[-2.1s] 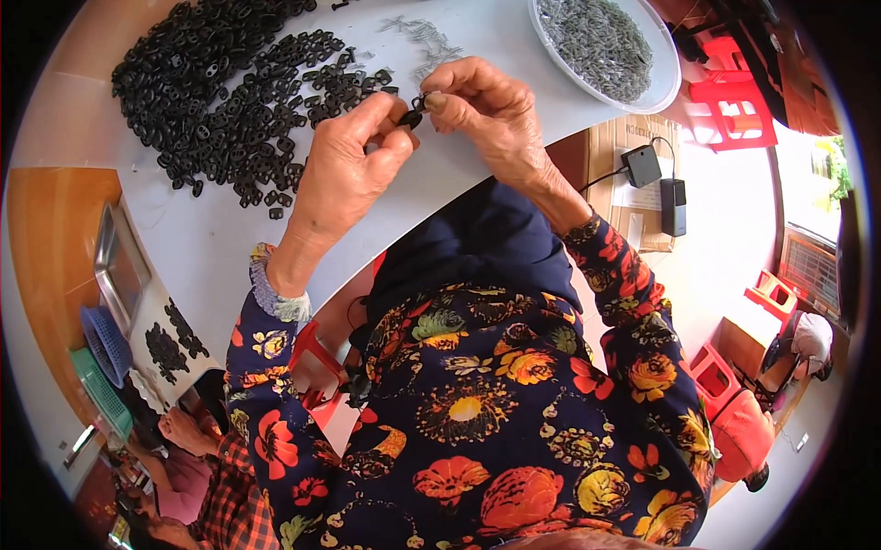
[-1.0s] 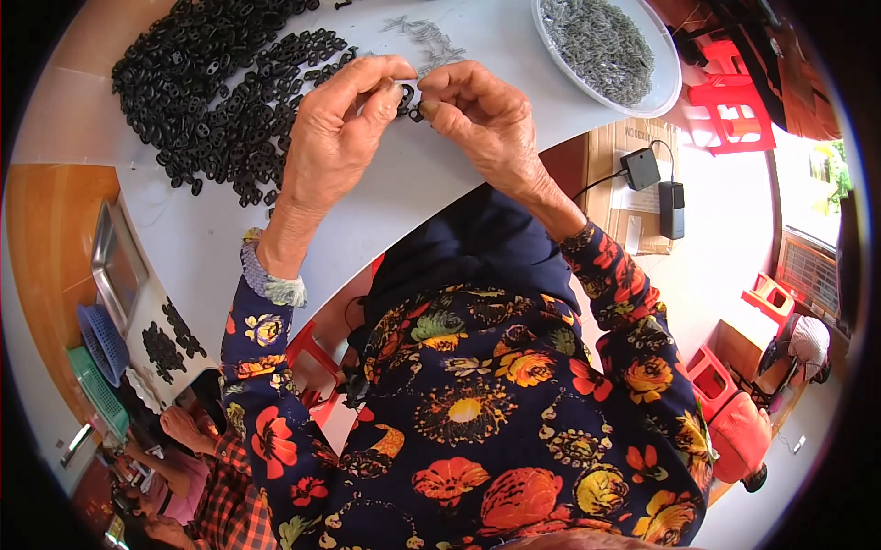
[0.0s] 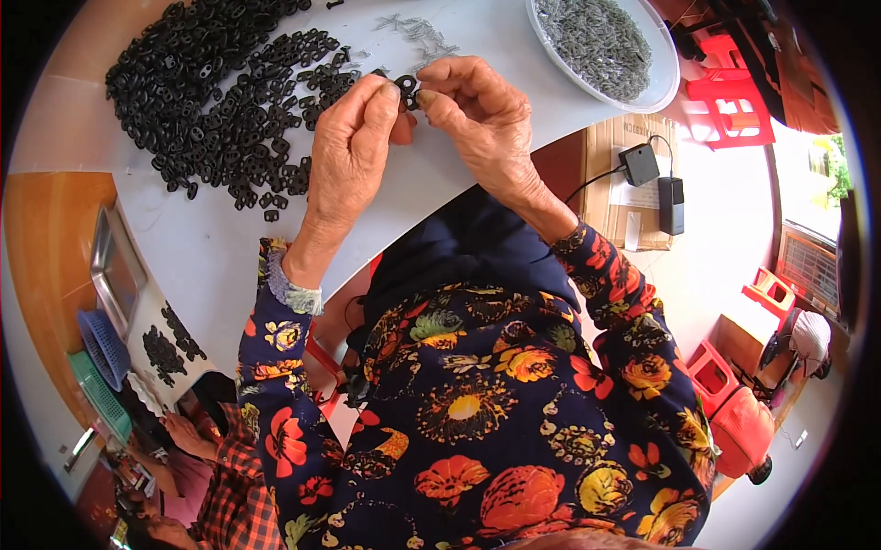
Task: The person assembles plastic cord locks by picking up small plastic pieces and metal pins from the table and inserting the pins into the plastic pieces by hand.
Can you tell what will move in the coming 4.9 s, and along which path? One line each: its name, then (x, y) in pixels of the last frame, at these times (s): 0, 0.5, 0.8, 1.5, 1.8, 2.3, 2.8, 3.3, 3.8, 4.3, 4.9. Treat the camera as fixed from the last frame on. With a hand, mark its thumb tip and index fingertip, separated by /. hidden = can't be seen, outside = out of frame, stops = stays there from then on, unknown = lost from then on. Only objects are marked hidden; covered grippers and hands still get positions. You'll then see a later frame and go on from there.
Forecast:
black oval cord lock shell: (405, 88) (408, 93) (404, 97) (409, 113) (413, 116) (412, 109) (417, 98) hidden hidden hidden hidden
left hand: (398, 84)/(401, 112) (396, 87)/(399, 113) (389, 91)/(392, 113) (393, 102)/(396, 116) (397, 107)/(397, 116) (396, 100)/(399, 116) (404, 99)/(401, 121) (418, 113)/(421, 133) (430, 108)/(435, 124) (439, 118)/(437, 130) (445, 126)/(439, 133)
right hand: (431, 99)/(426, 76) (431, 101)/(421, 80) (415, 112)/(407, 85) unknown

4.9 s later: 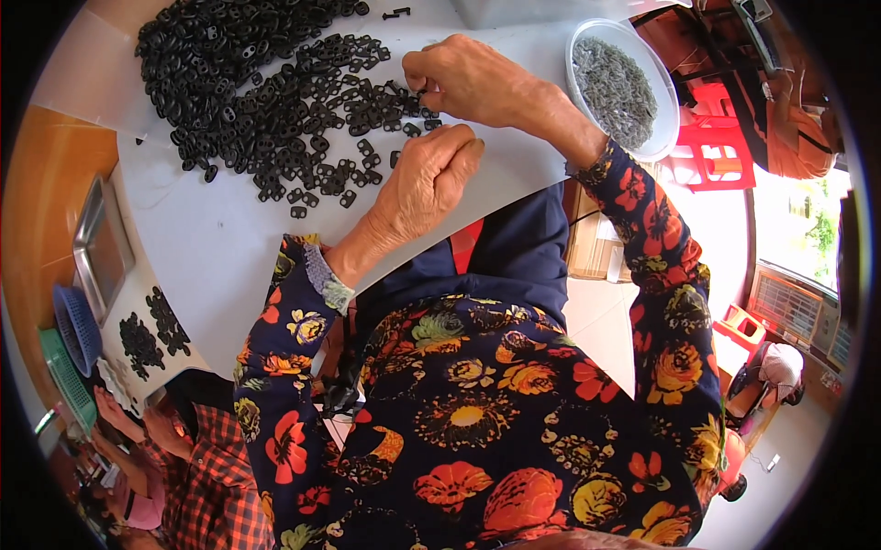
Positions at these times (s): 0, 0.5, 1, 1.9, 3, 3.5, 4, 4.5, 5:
black plastic cord lock insert: hidden hidden (417, 99) (451, 118) (449, 134) stops
left hand: (478, 150)/(469, 155) (480, 145)/(470, 150) (484, 149)/(475, 150) (453, 126)/(454, 130) (443, 133)/(450, 136) stops
right hand: (435, 91)/(431, 82) (432, 98)/(422, 89) (427, 100)/(413, 89) (463, 113)/(460, 117) (471, 56)/(464, 48) (426, 71)/(428, 67) (469, 110)/(458, 106) (465, 114)/(454, 98) (466, 115)/(456, 96)

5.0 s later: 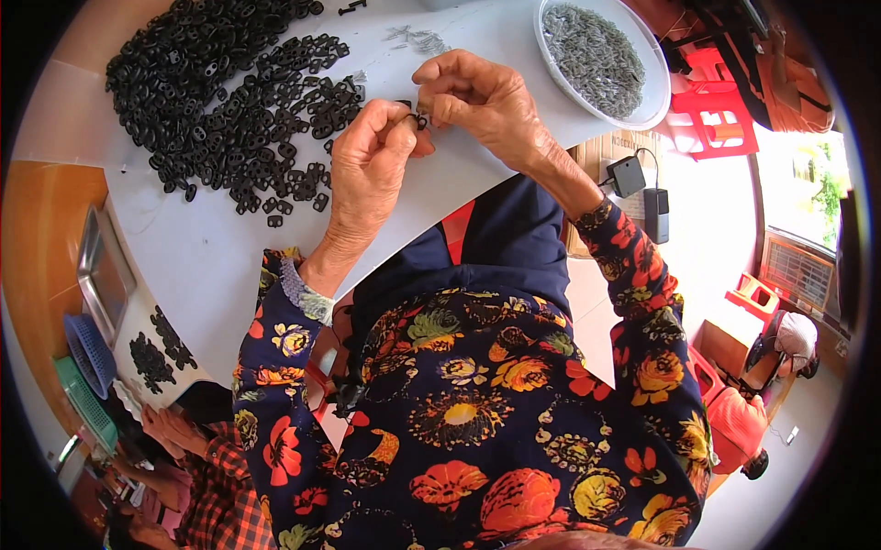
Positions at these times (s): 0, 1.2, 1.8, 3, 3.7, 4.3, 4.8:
black plastic cord lock insert: (418, 121) (417, 120) (409, 113) (414, 106) (411, 102) stops
black oval cord lock shell: hidden hidden hidden hidden (401, 107) (378, 95) (397, 101)
left hand: (411, 125)/(416, 128) (417, 124)/(422, 120) (408, 125)/(411, 118) (280, 78)/(280, 66) (388, 107)/(405, 97) (375, 101)/(386, 89) (389, 114)/(392, 102)
right hand: (432, 102)/(421, 83) (424, 107)/(425, 110) (419, 101)/(419, 108) (419, 107)/(418, 107) (419, 96)/(411, 100) stops

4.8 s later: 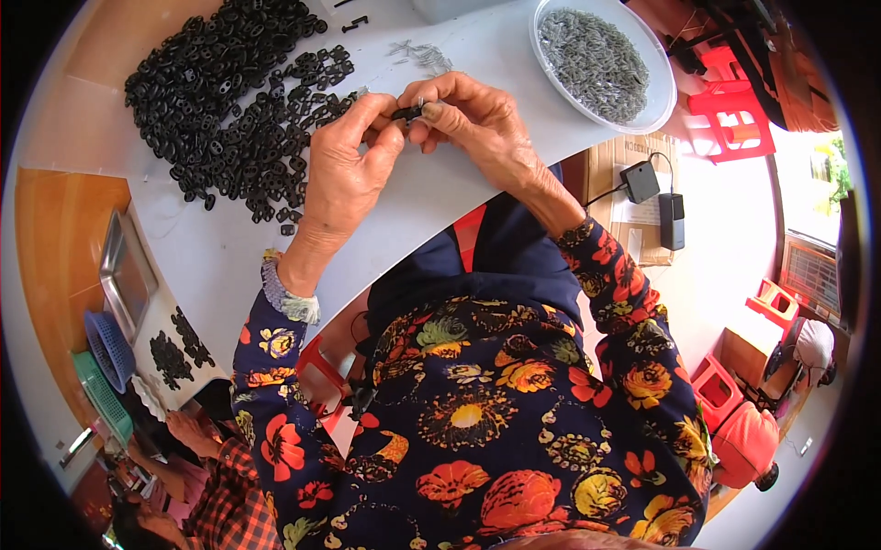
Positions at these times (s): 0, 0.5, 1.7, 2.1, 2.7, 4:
black oval cord lock shell: (402, 114) (420, 128) (402, 103) (408, 113) stops
left hand: (395, 126)/(397, 115) (408, 130)/(421, 119) (390, 102)/(404, 118) (400, 107)/(404, 127) (399, 108)/(401, 129) (396, 114)/(398, 136)
right hand: (426, 106)/(418, 108) (427, 114)/(420, 118) (425, 124)/(420, 106) (424, 124)/(419, 100) (428, 124)/(414, 93) (419, 133)/(411, 102)

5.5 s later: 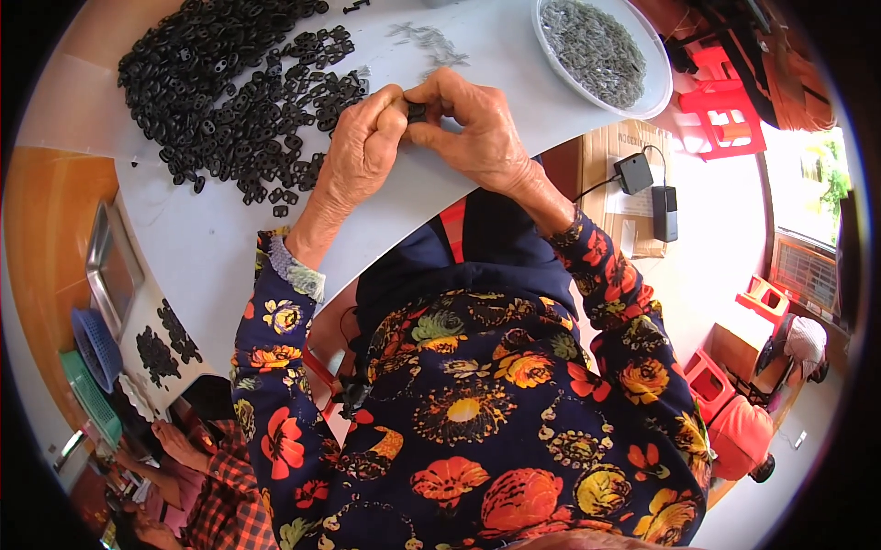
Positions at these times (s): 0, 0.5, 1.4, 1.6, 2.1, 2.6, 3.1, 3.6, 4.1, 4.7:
black plastic cord lock insert: hidden hidden hidden hidden hidden hidden (305, 98) (359, 43) (400, 80) (393, 93)
left hand: (403, 102)/(395, 117) (405, 105)/(397, 118) (401, 98)/(401, 117) (407, 98)/(404, 118) (435, 100)/(428, 108) (437, 101)/(433, 107) (436, 102)/(435, 104) (400, 82)/(419, 98) (380, 74)/(404, 73) (370, 94)/(393, 85)
right hand: (412, 130)/(418, 102) (414, 126)/(422, 107) outside outside (319, 44)/(306, 46) (332, 82)/(323, 71) (317, 97)/(304, 87) (366, 50)/(366, 47) (409, 70)/(406, 79) (408, 85)/(405, 88)

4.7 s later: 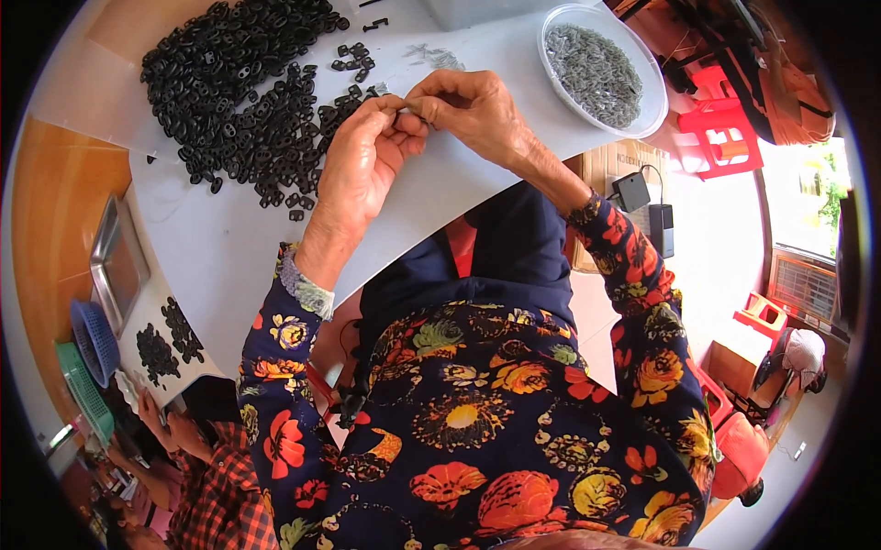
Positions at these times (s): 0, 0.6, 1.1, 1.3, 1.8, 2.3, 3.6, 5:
black plastic cord lock insert: (405, 111) (406, 112) (414, 112) (412, 115) (421, 128) (416, 129) (422, 119) (417, 121)
left hand: (382, 111)/(405, 103) (400, 111)/(419, 100) (406, 121)/(411, 104) (410, 125)/(413, 116) (414, 128)/(426, 131) (408, 128)/(422, 131) (417, 127)/(426, 133) (416, 126)/(423, 136)
right hand: (418, 104)/(416, 107) (423, 128)/(419, 107) (427, 119)/(427, 111) (427, 119)/(428, 114) (431, 56)/(427, 52) (426, 76)/(422, 71) (434, 107)/(431, 93) (424, 109)/(424, 112)

